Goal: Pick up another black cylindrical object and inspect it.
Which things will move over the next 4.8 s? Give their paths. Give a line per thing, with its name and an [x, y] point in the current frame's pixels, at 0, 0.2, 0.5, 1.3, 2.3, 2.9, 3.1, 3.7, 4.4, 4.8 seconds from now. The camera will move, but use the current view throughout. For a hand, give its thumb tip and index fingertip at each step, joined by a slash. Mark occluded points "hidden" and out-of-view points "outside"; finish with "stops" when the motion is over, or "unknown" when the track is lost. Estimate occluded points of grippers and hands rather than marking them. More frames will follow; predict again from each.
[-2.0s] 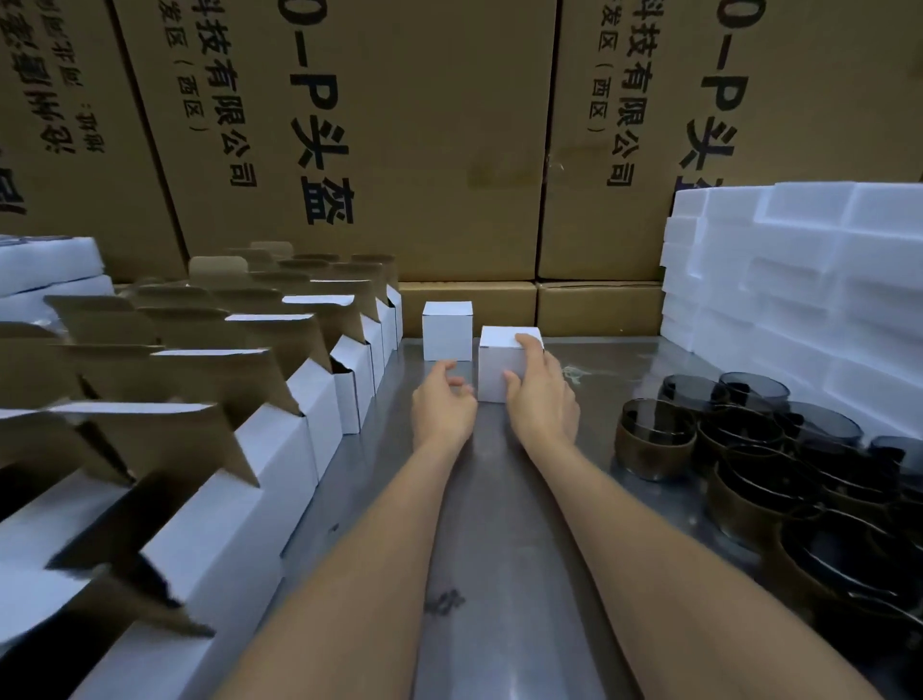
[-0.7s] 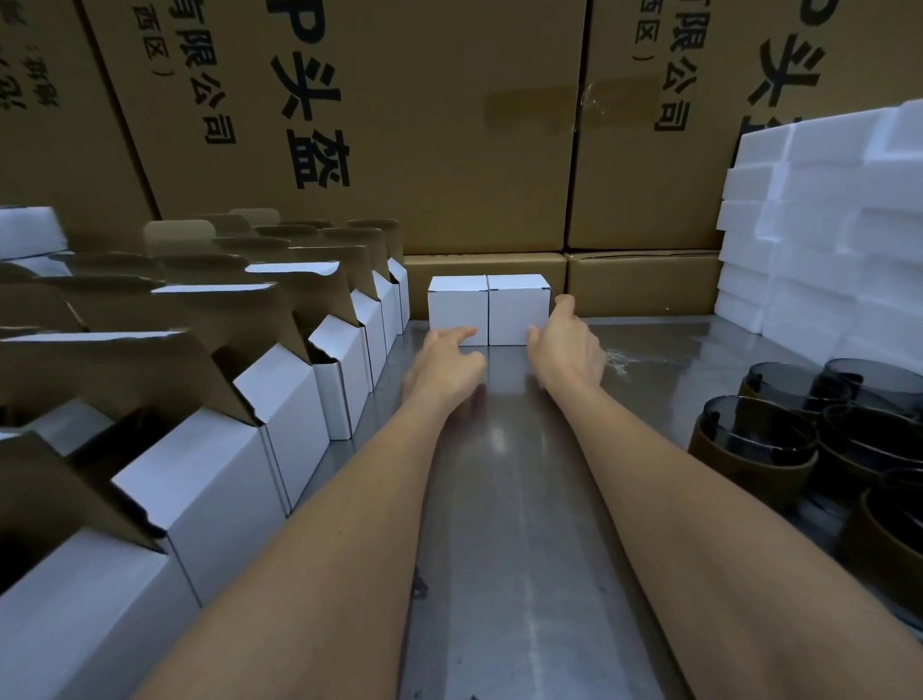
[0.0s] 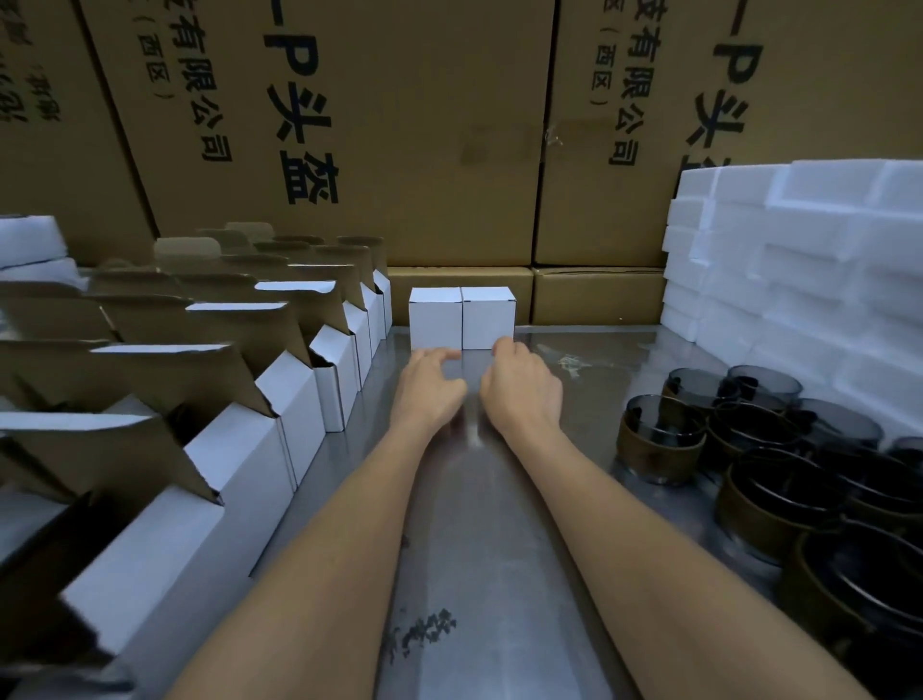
black cylindrical cup with brown band: [660, 439] [660, 439] [626, 471] [482, 608] [496, 647] [516, 644] [501, 667] [499, 623] [505, 657] [497, 673]
left hand: [450, 383]/[458, 351] [472, 418]/[486, 401] [500, 499]/[511, 485] outside/[467, 582] outside/[457, 625] outside/[483, 573] outside/[465, 661] outside/[469, 574] outside/[479, 593] outside/[462, 586]
right hand: [500, 365]/[500, 353] [511, 396]/[508, 379] [598, 456]/[616, 413] [470, 692]/[447, 607] outside/[500, 613] outside/[518, 596] outside/[497, 636] outside/[520, 571] outside/[540, 581] outside/[536, 609]

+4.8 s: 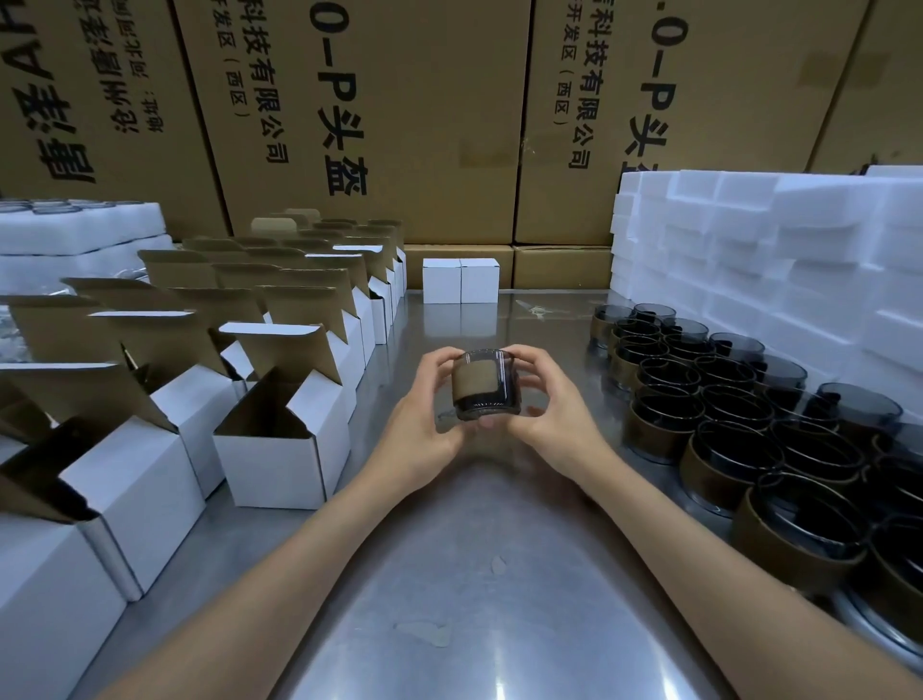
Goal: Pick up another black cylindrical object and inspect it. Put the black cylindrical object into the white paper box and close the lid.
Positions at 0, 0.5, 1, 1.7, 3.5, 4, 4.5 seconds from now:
white paper box: [281, 437] [281, 437] [281, 437] [281, 437] [278, 438] [331, 420] [434, 330]
black cylindrical cup with brown band: [485, 385] [482, 388] [482, 388] [477, 398] [485, 412] stops
left hand: [486, 423]/[470, 354] [491, 422]/[475, 346] [488, 424]/[472, 353] [480, 432]/[467, 375] unknown
right hand: [477, 420]/[499, 354] [471, 421]/[489, 352] [471, 421]/[488, 348] [467, 421]/[486, 372] [265, 456]/[326, 330] [339, 434]/[378, 352] [453, 330]/[475, 289]

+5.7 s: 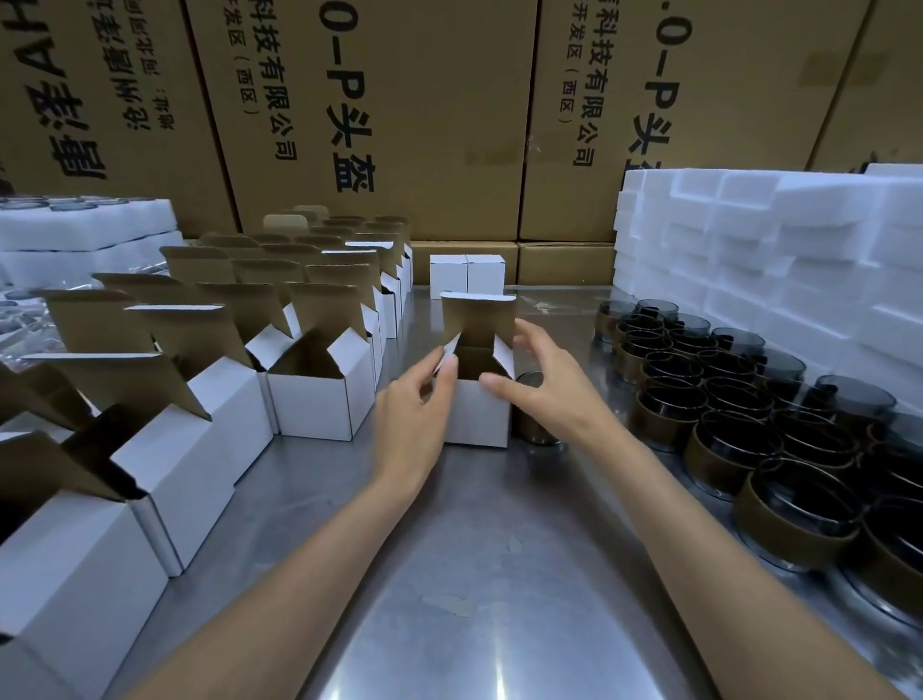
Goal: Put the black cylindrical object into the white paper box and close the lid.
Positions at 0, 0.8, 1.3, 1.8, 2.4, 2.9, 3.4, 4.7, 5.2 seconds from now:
white paper box: [477, 390] [496, 393] [508, 396] [506, 395] [507, 395] [505, 399] [510, 406] [502, 389] [513, 324]
black cylindrical cup with brown band: [534, 416] [534, 416] [534, 416] [572, 412] [538, 306] [500, 381] [506, 389] hidden hidden
left hand: [453, 358]/[444, 340] [440, 367]/[463, 351] [458, 363]/[472, 355] [523, 407]/[446, 330] [515, 410]/[445, 331] [524, 405]/[451, 332] [472, 373]/[476, 339] [501, 382]/[502, 361] [466, 349]/[458, 313]
right hand: [480, 371]/[506, 318] [541, 349]/[512, 327] [596, 322]/[555, 313] [549, 389]/[555, 396] [561, 291]/[556, 299] [519, 343]/[505, 347] [525, 376]/[524, 327] [520, 361]/[505, 362] [490, 328]/[527, 303]

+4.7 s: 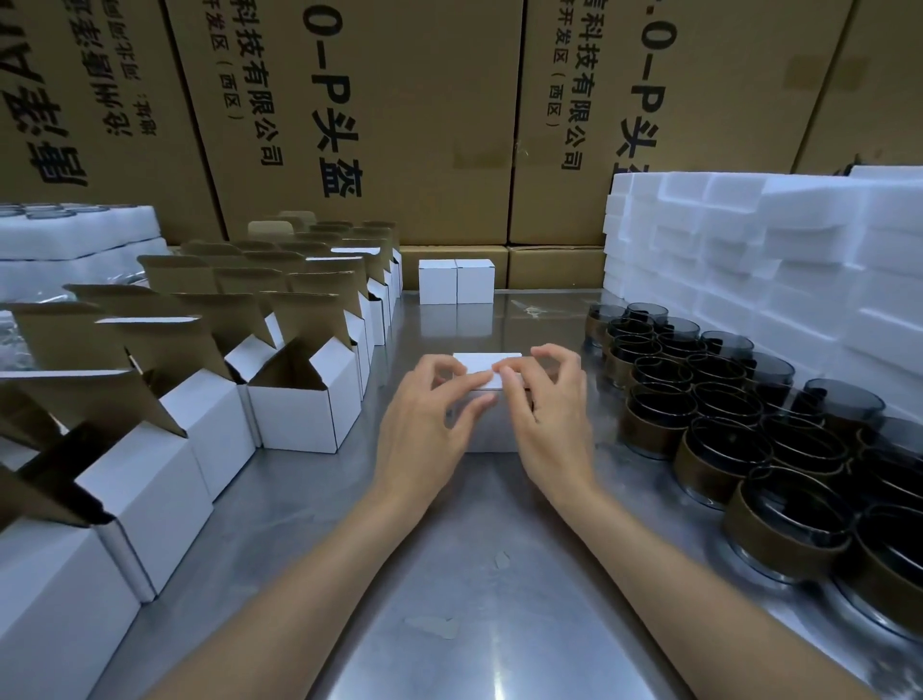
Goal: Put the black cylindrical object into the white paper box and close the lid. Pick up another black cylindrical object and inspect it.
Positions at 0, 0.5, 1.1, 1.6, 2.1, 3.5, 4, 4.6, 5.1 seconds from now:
white paper box: [489, 400] [503, 333] [517, 273] [513, 283] stops
black cylindrical cup with brown band: [603, 323] [603, 323] [603, 323] [603, 323] [603, 323] [603, 323] [579, 324] [473, 387] [486, 390]
left hand: [488, 391]/[489, 369] [455, 357]/[447, 319] [452, 312]/[463, 303] [448, 316]/[463, 309] [449, 317]/[464, 310] [476, 342]/[483, 341] [478, 365]/[479, 364] [486, 413]/[483, 389] [485, 417]/[467, 377]
right hand: [507, 370]/[492, 371] [478, 334]/[516, 309] [503, 275]/[528, 259] [513, 286]/[535, 292] [522, 290]/[531, 286] [543, 326]/[551, 311] [539, 333]/[554, 322] [471, 376]/[461, 379] [480, 412]/[494, 365]

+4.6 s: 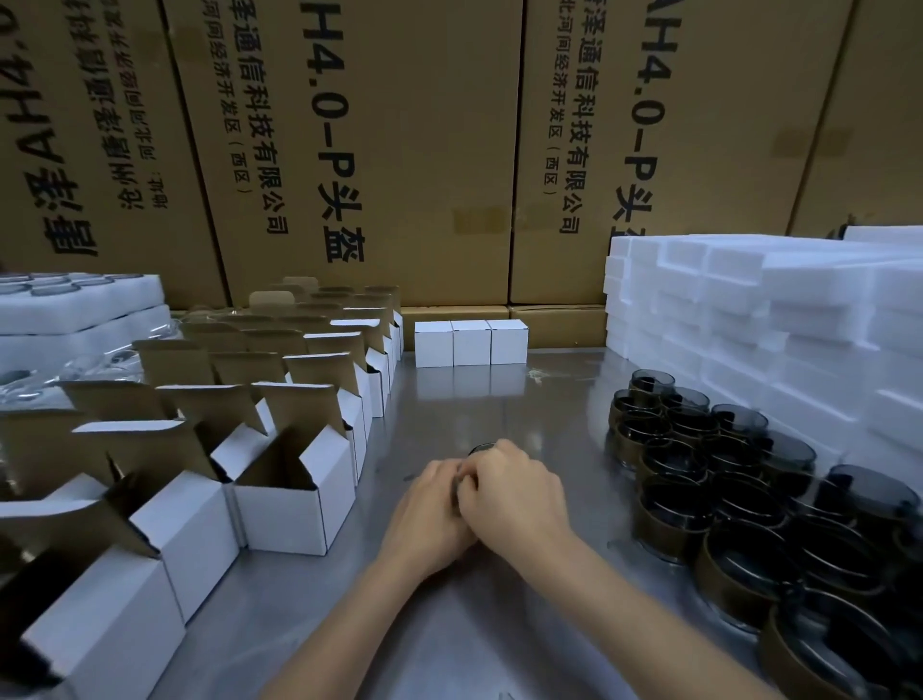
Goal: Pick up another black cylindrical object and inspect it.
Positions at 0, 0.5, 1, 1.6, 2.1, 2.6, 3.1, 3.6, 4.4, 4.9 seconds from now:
black cylindrical cup with brown band: [473, 473] [487, 475] [493, 472] [498, 472] [486, 473] [480, 463] [482, 469] [482, 472] stops
left hand: [488, 506]/[484, 474] [486, 509]/[467, 462] [491, 513]/[478, 448] [499, 510]/[475, 427] [483, 469]/[471, 481] [484, 493]/[459, 426] [469, 500]/[469, 418] [476, 502]/[477, 434] [493, 500]/[475, 428] [490, 505]/[474, 433]
right hand: [471, 466]/[461, 467] [481, 503]/[496, 448] [483, 508]/[499, 444] [490, 471]/[505, 431] [489, 468]/[487, 461] [487, 490]/[494, 431] [497, 498]/[487, 431] [499, 498]/[484, 435] [483, 498]/[497, 433] [474, 505]/[497, 440]

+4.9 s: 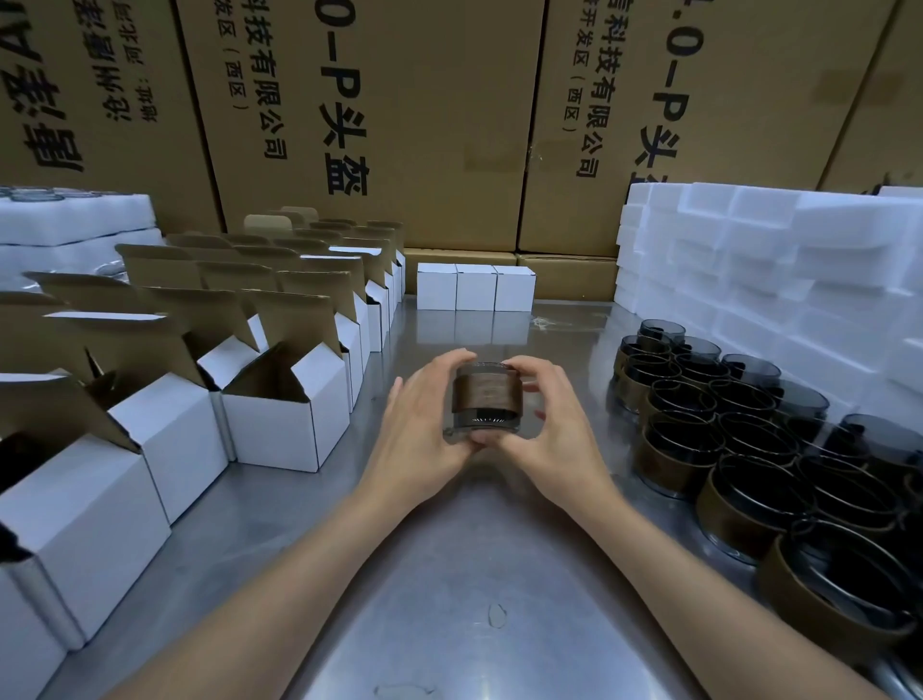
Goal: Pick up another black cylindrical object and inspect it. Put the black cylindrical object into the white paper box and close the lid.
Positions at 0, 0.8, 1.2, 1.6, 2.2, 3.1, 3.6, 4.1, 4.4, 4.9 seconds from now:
white paper box: [286, 403] [286, 403] [286, 403] [286, 403] [321, 389] [456, 407] [456, 408] [473, 407] stops
black cylindrical cup with brown band: [486, 398] [495, 405] [483, 417] [494, 418] [498, 418] [523, 416] [523, 416] [523, 416] [523, 416] [547, 423]
left hand: [489, 432]/[477, 359] [494, 439]/[494, 377] [508, 446]/[475, 373] [446, 360]/[420, 330] [393, 382]/[418, 327] [450, 364]/[444, 329] [392, 342]/[424, 337] [428, 365]/[462, 341] [424, 353]/[451, 338] [424, 353]/[449, 338]
right hand: [472, 431]/[500, 366] [492, 444]/[506, 393] [524, 453]/[499, 411] [542, 421]/[517, 419] [515, 402]/[524, 424] [487, 415]/[479, 372] [481, 410]/[510, 383] [521, 389]/[528, 380] [571, 392]/[556, 366] [524, 421]/[536, 430]

